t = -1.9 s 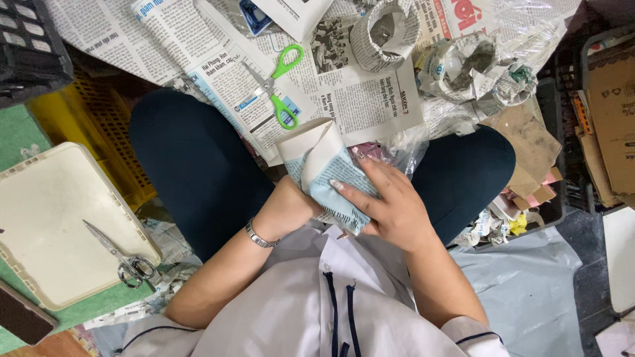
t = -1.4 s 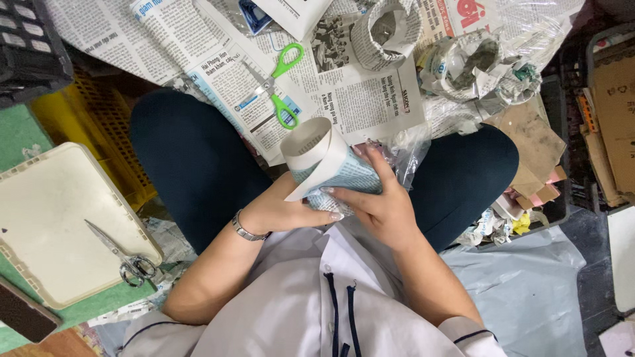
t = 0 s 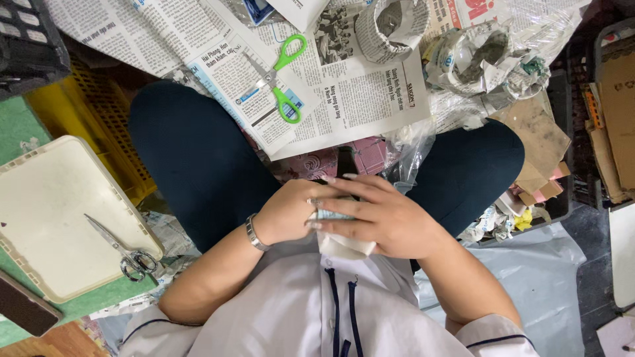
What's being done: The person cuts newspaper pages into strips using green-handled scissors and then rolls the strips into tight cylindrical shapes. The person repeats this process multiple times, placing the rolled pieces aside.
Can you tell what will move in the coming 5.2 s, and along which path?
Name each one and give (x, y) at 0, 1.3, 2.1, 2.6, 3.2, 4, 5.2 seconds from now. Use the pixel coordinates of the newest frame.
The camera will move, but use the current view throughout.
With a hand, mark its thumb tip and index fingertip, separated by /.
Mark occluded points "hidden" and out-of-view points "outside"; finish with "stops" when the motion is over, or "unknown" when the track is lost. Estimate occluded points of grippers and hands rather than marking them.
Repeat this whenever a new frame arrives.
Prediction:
blue-and-white newspaper-wrapped bundle: (340, 226) (336, 202) (339, 207) (349, 172) (360, 154) (347, 148) (332, 179)
left hand: (334, 216)/(342, 202) (336, 178)/(350, 159) (336, 188)/(340, 169) (316, 177)/(319, 134) (325, 162)/(337, 129) (327, 141)/(318, 116) (349, 203)/(319, 176)
right hand: (348, 240)/(320, 224) (336, 196)/(334, 183) (335, 207)/(335, 182) (365, 153)/(361, 145) (380, 146)/(371, 140) (370, 146)/(362, 141) (352, 155)/(333, 152)

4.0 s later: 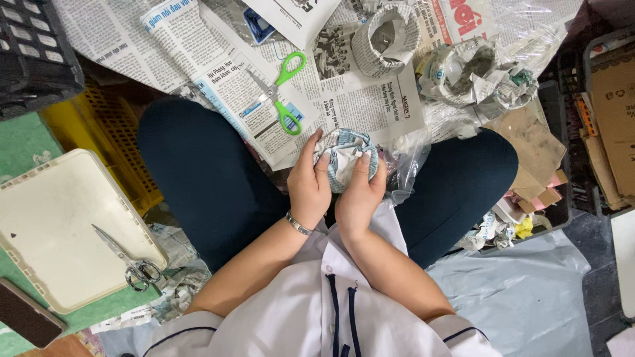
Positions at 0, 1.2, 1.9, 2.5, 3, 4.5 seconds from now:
blue-and-white newspaper-wrapped bundle: (345, 160) (330, 191) (347, 165) (347, 133) (408, 37) (402, 45)
left hand: (325, 154)/(316, 130) (347, 213)/(317, 187) (332, 148)/(330, 122) (322, 119)/(323, 115) (315, 111)/(309, 87) (306, 151)/(291, 81)
right hand: (367, 158)/(359, 153) (350, 167)/(332, 164) (378, 152)/(361, 160) (378, 99)/(373, 113) outside (377, 69)/(424, 1)

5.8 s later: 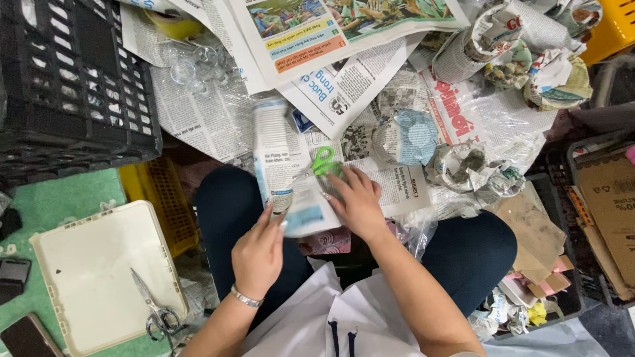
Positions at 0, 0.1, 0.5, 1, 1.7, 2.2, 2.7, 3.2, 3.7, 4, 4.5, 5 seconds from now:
green-handled scissors: (317, 169) (312, 171) (304, 175) (307, 180) (325, 188) (331, 194) (333, 302) (311, 249) (330, 259) (325, 246) (309, 248) (297, 249)
newspaper sheet with light blue panel: (285, 167) (280, 179) (224, 182) (223, 187) (253, 223) (239, 181) (286, 174) (276, 146) (296, 149) (293, 161) (262, 199) (254, 192)
left hand: (281, 226)/(281, 214) (263, 232)/(264, 220) (143, 233)/(153, 218) (149, 229)/(162, 221) (163, 240)/(180, 237) (186, 224)/(203, 220) (237, 176)/(256, 171) (206, 164)/(208, 150) (250, 167)/(235, 136) (247, 181)/(233, 142) (220, 209)/(194, 167) (271, 248)/(253, 216)
right hand: (330, 200)/(330, 175) (336, 194)/(339, 172) (318, 185)/(311, 159) (325, 186)/(327, 165) (338, 187)/(333, 168) (353, 202)/(345, 181) (339, 307)/(329, 292) (310, 266)/(309, 245) (327, 278)/(325, 249) (322, 266)/(321, 239) (311, 269)/(304, 241) (301, 265)/(297, 253)

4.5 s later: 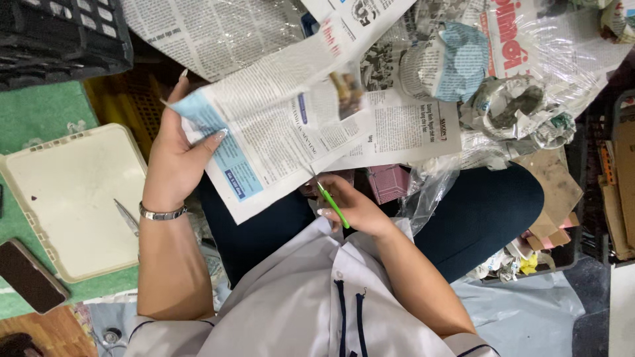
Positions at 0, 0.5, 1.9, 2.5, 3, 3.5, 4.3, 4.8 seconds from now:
green-handled scissors: (323, 191) (312, 191) (304, 198) (298, 192) (291, 184) (290, 181) (285, 169) (278, 160)
newspaper sheet with light blue panel: (273, 129) (265, 119) (251, 123) stops
left hand: (223, 136)/(191, 79) (280, 187)/(262, 148) (269, 208)/(261, 171) (270, 208)/(265, 174) (268, 208)/(265, 177) (268, 211)/(264, 179) (267, 213)/(266, 184) (267, 215)/(267, 187)
right hand: (321, 212)/(315, 181) (310, 207)/(306, 193) (305, 211)/(297, 206) (299, 205)/(293, 202) (293, 196)/(286, 196) (289, 190)/(288, 191) (284, 181)/(284, 179) (278, 173)/(277, 171)

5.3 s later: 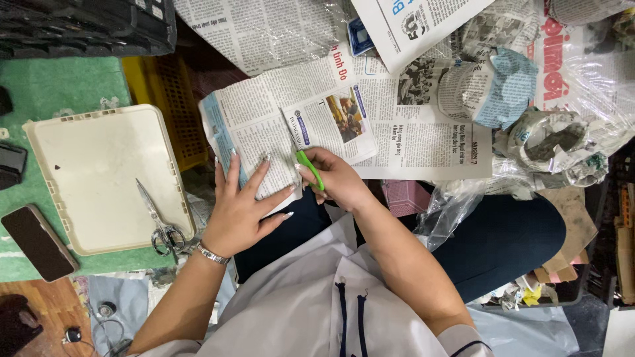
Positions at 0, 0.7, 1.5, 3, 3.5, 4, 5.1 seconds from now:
green-handled scissors: (300, 153) (292, 137) (291, 121) (345, 103) (343, 97) stops
newspaper sheet with light blue panel: (285, 125) (287, 124) (253, 148) (278, 145) (394, 132) (390, 143) (397, 127)
small blue square dish: (360, 36) (360, 36) (360, 36) (360, 36) (360, 36) (351, 36) (403, 138)
left hand: (285, 218)/(289, 194) (284, 217)/(289, 193) (282, 219)/(290, 194) (305, 211)/(312, 189) (376, 211)/(397, 176) (357, 50)/(345, 19) (385, 153)/(389, 143)
right hand: (299, 168)/(296, 163) (290, 153)/(288, 150) (291, 132)/(291, 133) (338, 131)/(353, 120) (401, 151)/(397, 154) (408, 150)/(403, 153) (401, 187)/(398, 190)

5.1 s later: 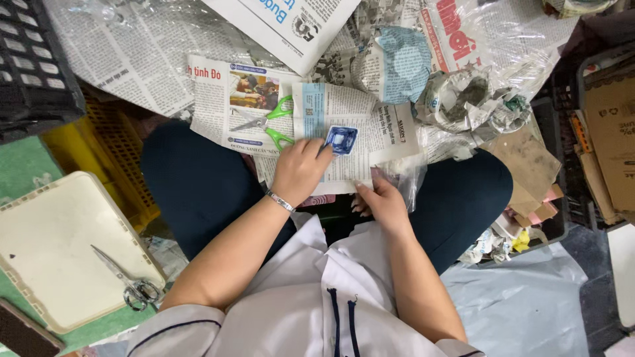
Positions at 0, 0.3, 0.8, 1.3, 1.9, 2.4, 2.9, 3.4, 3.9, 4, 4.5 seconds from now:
left hand: (328, 159)/(329, 149) (321, 161)/(329, 151) (326, 158)/(326, 142) (319, 176)/(330, 153) (329, 153)/(338, 139) (333, 149)/(342, 135) (338, 163)/(340, 138) (336, 161)/(341, 140) (312, 187)/(325, 153) (321, 177)/(337, 156) (324, 173)/(333, 156)
right hand: (359, 183)/(358, 186) (355, 191)/(355, 176) (349, 180)/(347, 157) (339, 175)/(339, 149) (357, 172)/(358, 147) (352, 173)/(347, 162) (346, 162)/(353, 153) (345, 179)/(346, 160) (352, 171)/(345, 159) stops

